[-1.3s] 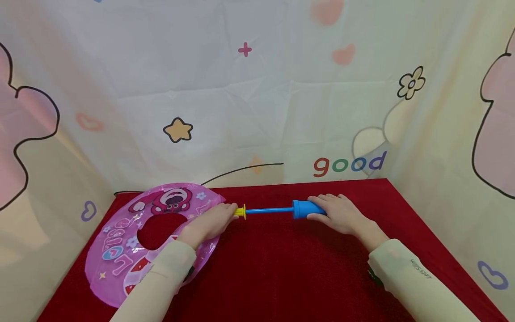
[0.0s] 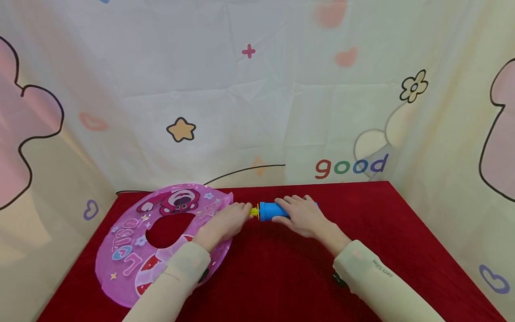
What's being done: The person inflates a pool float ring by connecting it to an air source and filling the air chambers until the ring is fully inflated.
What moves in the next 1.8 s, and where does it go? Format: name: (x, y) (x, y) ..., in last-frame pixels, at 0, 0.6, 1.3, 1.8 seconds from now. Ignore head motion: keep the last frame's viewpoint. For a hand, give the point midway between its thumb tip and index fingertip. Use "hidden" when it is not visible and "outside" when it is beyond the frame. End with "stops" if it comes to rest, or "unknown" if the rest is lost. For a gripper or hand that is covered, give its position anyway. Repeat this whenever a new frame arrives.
blue hand pump with yellow nozzle: (272, 211) (294, 213) (291, 211) (282, 211)
right hand: (276, 207) (306, 208) (303, 207) (290, 206)

